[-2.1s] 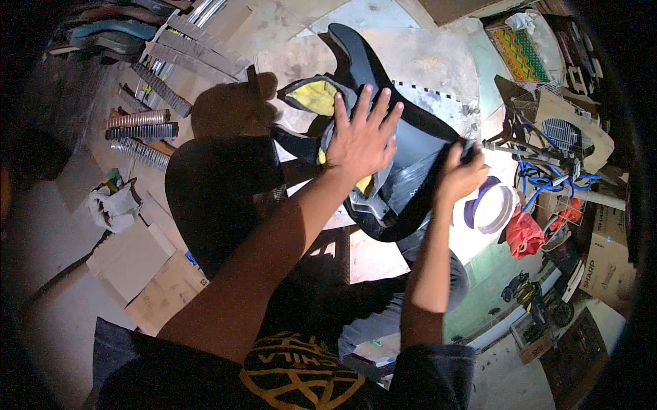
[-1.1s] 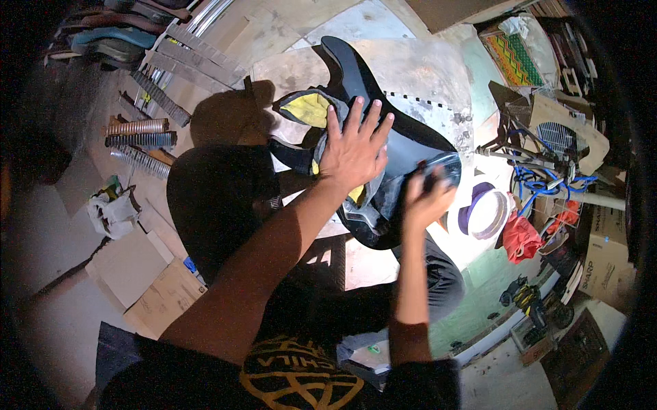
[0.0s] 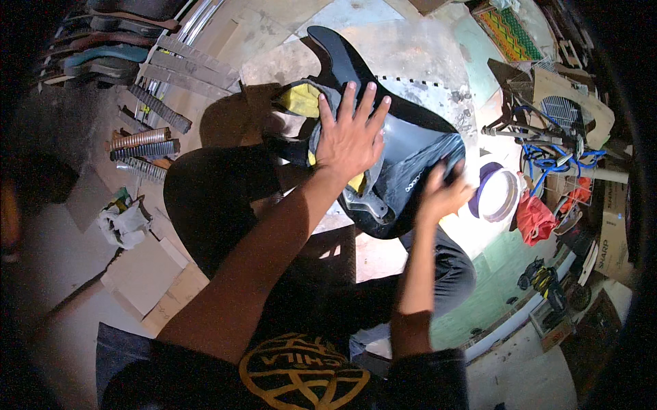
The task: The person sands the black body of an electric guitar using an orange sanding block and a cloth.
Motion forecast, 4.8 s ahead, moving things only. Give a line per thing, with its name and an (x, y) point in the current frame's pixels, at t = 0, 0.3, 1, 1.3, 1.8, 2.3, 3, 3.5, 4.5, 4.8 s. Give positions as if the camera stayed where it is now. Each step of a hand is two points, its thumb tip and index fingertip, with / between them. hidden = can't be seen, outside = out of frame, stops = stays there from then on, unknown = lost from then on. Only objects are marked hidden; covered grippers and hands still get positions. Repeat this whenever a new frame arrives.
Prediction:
black electric guitar body: (390, 154) (388, 155) (386, 153) (386, 154) (386, 148) (384, 137) (384, 127) stops
grey and yellow cloth: (323, 123) (322, 121) (320, 120) (323, 120) (341, 123) (425, 147) (411, 178) (349, 100) (354, 167) (347, 163)
orange sanding block: (450, 171) (418, 201) (412, 202) (428, 193) (482, 250) (479, 250) (477, 242) stops
left hand: (378, 134)/(386, 101) (378, 133)/(385, 98) (372, 132)/(379, 97) (375, 128)/(385, 95) (378, 139)/(369, 92) (436, 169)/(461, 146) (406, 208)/(436, 187) (381, 109)/(381, 72) (363, 202)/(382, 173) (366, 195)/(381, 169)
right hand: (440, 165)/(457, 169) (409, 194)/(430, 190) (408, 195)/(428, 191) (419, 185)/(445, 179) (488, 246)/(497, 242) (494, 253)/(494, 240) (490, 243)/(497, 230) (491, 245)/(498, 233) (490, 241)/(499, 229) (487, 242)/(496, 228)

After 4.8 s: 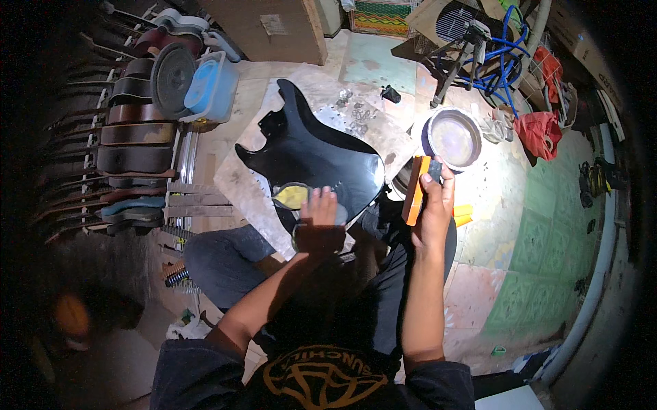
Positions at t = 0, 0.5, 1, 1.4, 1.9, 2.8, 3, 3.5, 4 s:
black electric guitar body: (313, 164) (304, 173) (325, 171) (310, 167) (307, 167) (305, 169) (301, 169) (310, 171) (305, 161)
grey and yellow cloth: (306, 205) (328, 145) (298, 155) (264, 186) (270, 191) (331, 144) (330, 144) (315, 130) (326, 136)
orange sanding block: (419, 189) (420, 190) (420, 186) (417, 180) (316, 235) hidden hidden hidden hidden
left hand: (339, 221)/(332, 194) (345, 131)/(328, 110) (313, 148)/(302, 123) (269, 175)/(249, 163) (283, 192)/(269, 173) (357, 141)/(355, 118) (345, 150)/(348, 128) (341, 126)/(340, 107) (351, 138)/(352, 120)
right hand: (425, 175)/(433, 158) (425, 177)/(434, 160) (426, 173)/(434, 158) (418, 168)/(428, 154) (311, 243)/(324, 209) (321, 235)/(324, 223) (320, 236)/(324, 225) (321, 228)/(320, 225) (323, 225)/(322, 229)

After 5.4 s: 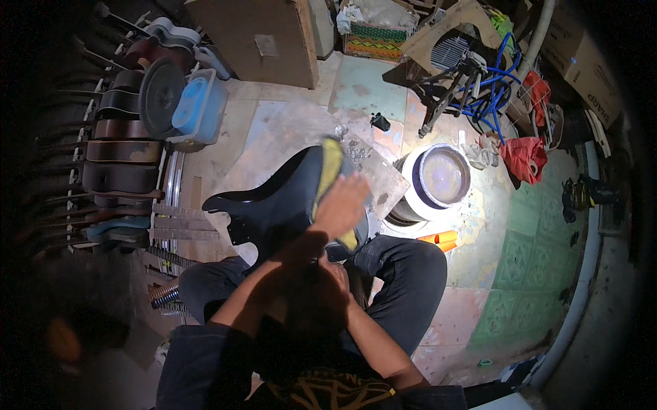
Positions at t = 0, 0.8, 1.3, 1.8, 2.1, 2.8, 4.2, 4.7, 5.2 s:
black electric guitar body: (293, 203) (305, 195) (323, 204) (311, 199) (304, 199) (307, 198) (302, 199) stops
grey and yellow cloth: (337, 187) (254, 225) (255, 231) stops
left hand: (370, 205)/(375, 182) (269, 209)/(243, 198) (347, 169)/(339, 143) (364, 200)/(369, 176) (362, 175)/(353, 150) (360, 181)/(357, 158) (377, 196)/(367, 168) (360, 209)/(349, 179) (355, 219)/(342, 193)
right hand: (317, 267)/(320, 263) (310, 270)/(326, 244) (313, 274)/(315, 262) (318, 266)/(320, 260) (315, 272)/(312, 264) (314, 274)/(311, 267) (315, 268)/(323, 254) (312, 268)/(324, 252) (309, 272)/(324, 240)

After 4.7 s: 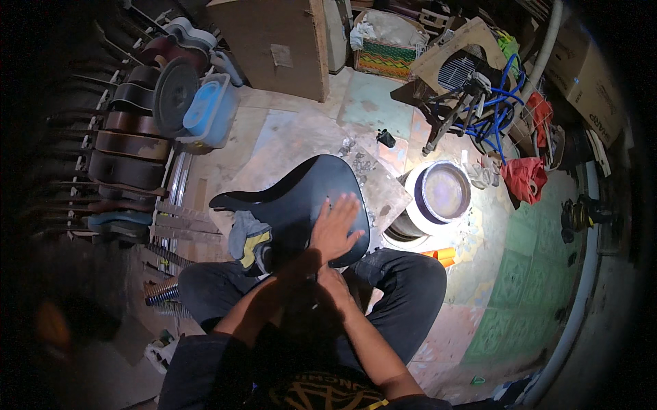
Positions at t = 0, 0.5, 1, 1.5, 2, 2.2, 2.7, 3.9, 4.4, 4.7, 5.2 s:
orange sanding block: hidden hidden (308, 284) (315, 282) (342, 277) (351, 287) (343, 290) (336, 283) (337, 279) (427, 239) (450, 195)
left hand: (353, 220)/(344, 191) (348, 229)/(336, 205) outside unknown
right hand: (305, 277)/(317, 261) (302, 281)/(317, 250) (303, 293)/(315, 248) (314, 293)/(326, 252) (342, 275)/(347, 257) (361, 275)/(349, 263) (356, 268)/(332, 272) (344, 268)/(337, 261) (330, 283)/(345, 261) (427, 238)/(437, 226) (447, 203)/(456, 188)

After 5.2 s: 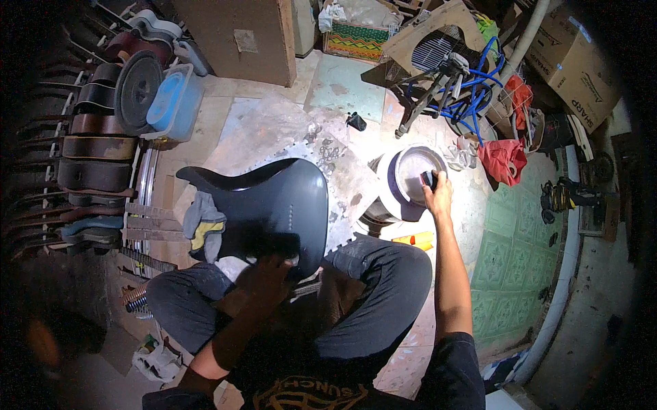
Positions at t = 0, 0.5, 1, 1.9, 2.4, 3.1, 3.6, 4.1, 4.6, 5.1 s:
black electric guitar body: (267, 215) (266, 220) (271, 220) (272, 219) (272, 219) (266, 224) (267, 228) stops
orange sanding block: (428, 179) (427, 172) (328, 212) (324, 194) (325, 212) (329, 214) (325, 186) (321, 183) (320, 181) (324, 201)
left hand: (291, 284)/(290, 265) (279, 297)/(277, 275) (263, 200)/(250, 194) unknown
right hand: (425, 187)/(435, 172) (425, 179)/(434, 163) (333, 223)/(333, 198) (326, 208)/(322, 183) (324, 212)/(319, 189) (327, 216)/(321, 193) (327, 201)/(326, 176) (318, 190)/(323, 169) (315, 193)/(328, 181) (317, 205)/(331, 195)

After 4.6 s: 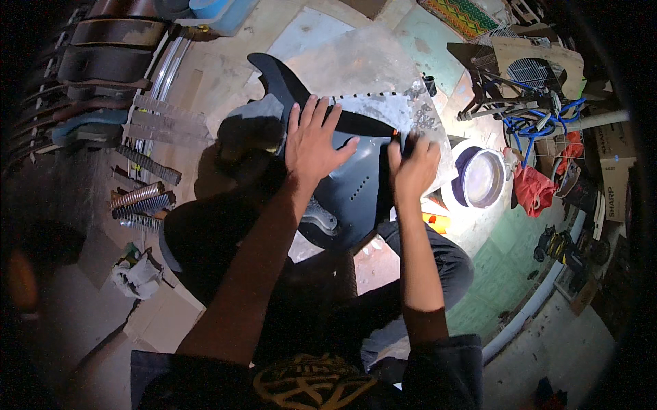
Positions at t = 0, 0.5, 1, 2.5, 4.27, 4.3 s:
orange sanding block: (404, 146) (401, 169) (403, 159) (411, 140) (410, 136) (407, 142)
right hand: (394, 155)/(413, 150) (392, 170)/(410, 166) (391, 162)/(410, 156) (397, 150)/(415, 145) (399, 141)/(418, 135) (396, 151)/(414, 145)

